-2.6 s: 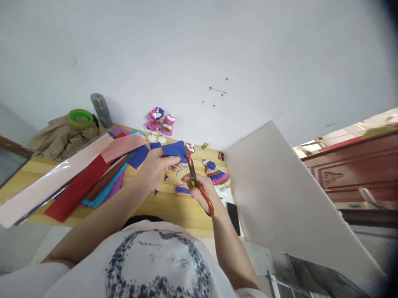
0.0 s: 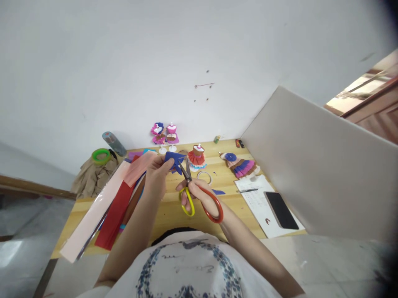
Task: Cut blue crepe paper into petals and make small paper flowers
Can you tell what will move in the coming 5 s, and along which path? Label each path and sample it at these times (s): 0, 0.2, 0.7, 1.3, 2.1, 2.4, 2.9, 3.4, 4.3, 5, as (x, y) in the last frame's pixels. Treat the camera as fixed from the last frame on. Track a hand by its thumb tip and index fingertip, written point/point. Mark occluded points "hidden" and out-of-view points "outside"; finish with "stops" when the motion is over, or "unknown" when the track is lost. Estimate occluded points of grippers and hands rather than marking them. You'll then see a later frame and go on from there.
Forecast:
blue crepe paper piece: (175, 161) (178, 160) (181, 161) (182, 161) (182, 161) (186, 162) (189, 166) stops
left hand: (175, 158)/(174, 159) (178, 159)/(176, 160) (182, 160)/(181, 163) (185, 162)/(181, 167) (180, 162)/(178, 162) (186, 164)/(185, 164) (192, 166)/(189, 170) (191, 167)/(188, 172) stops

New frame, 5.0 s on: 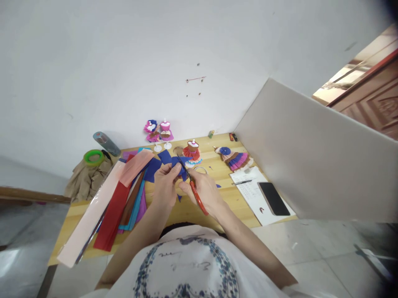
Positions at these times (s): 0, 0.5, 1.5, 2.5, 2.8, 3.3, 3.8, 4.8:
blue crepe paper piece: (180, 165) (180, 166) (177, 167) (176, 169) (176, 169) (178, 170) (178, 172) (176, 174)
left hand: (183, 164)/(181, 170) (182, 164)/(181, 168) (180, 165)/(177, 169) (177, 161)/(173, 166) (176, 161)/(174, 166) (179, 163)/(176, 168) (180, 165)/(177, 170) (179, 168)/(174, 171)
right hand: (178, 181)/(184, 182) (176, 181)/(187, 185) (176, 183)/(189, 189) (176, 183)/(189, 190) (176, 183)/(188, 189) (176, 186)/(186, 187) (175, 185)/(185, 187) (177, 187)/(188, 192)

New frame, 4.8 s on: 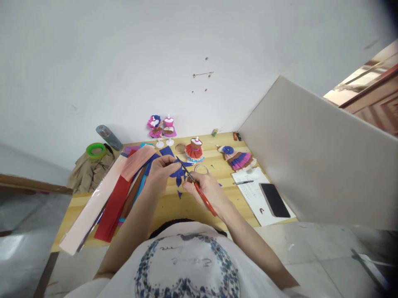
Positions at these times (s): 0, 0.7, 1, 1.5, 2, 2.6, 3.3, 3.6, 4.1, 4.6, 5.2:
red and yellow handled scissors: (195, 183) (196, 183) (200, 177) (208, 175) (207, 166) (201, 168) (214, 154) (211, 158) (211, 161) stops
blue crepe paper piece: (179, 171) (180, 170) (177, 171) (170, 170) (182, 181) (178, 185) (186, 157) (183, 156) stops
left hand: (182, 165)/(177, 167) (184, 164)/(179, 166) (183, 162)/(177, 166) (175, 160)/(168, 164) (189, 175)/(183, 179) (185, 180)/(183, 185) unknown
right hand: (179, 183)/(190, 189) (182, 182)/(193, 189) (188, 177)/(196, 186) (198, 170)/(202, 178) (189, 173)/(190, 159) (186, 175)/(181, 165) (197, 154)/(198, 145) (195, 155)/(200, 149) (194, 157)/(199, 150) stops

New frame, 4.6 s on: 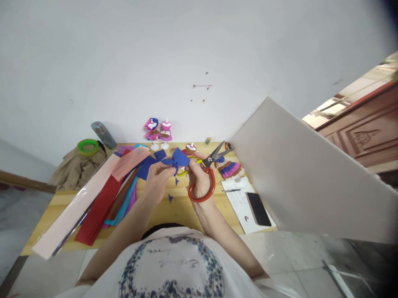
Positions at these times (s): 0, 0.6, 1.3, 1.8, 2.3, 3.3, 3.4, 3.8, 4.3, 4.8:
red and yellow handled scissors: (206, 166) (205, 167) (190, 184) (187, 181) stops
left hand: (176, 168)/(175, 169) (186, 169)/(185, 164) (178, 165)/(175, 163) (177, 168)/(176, 168) (175, 167)/(174, 169) stops
right hand: (190, 160)/(196, 154) (190, 161)/(196, 154) (188, 190)/(176, 184) (183, 184)/(173, 184) (183, 184)/(174, 184) (183, 184)/(181, 189) (183, 184)/(182, 189) (183, 184)/(182, 189) (181, 184)/(183, 190) (179, 184)/(184, 190)

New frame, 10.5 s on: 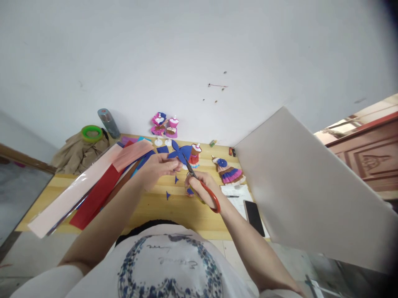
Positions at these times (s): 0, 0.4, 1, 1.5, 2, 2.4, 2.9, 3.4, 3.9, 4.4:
right hand: (186, 177)/(192, 188) (181, 178)/(188, 188) (180, 178)/(184, 188) (181, 178)/(184, 189) (185, 178)/(187, 191) (184, 181)/(189, 192) (185, 183)/(189, 193) (185, 184)/(189, 194) (184, 184)/(190, 193) (181, 185)/(191, 193)

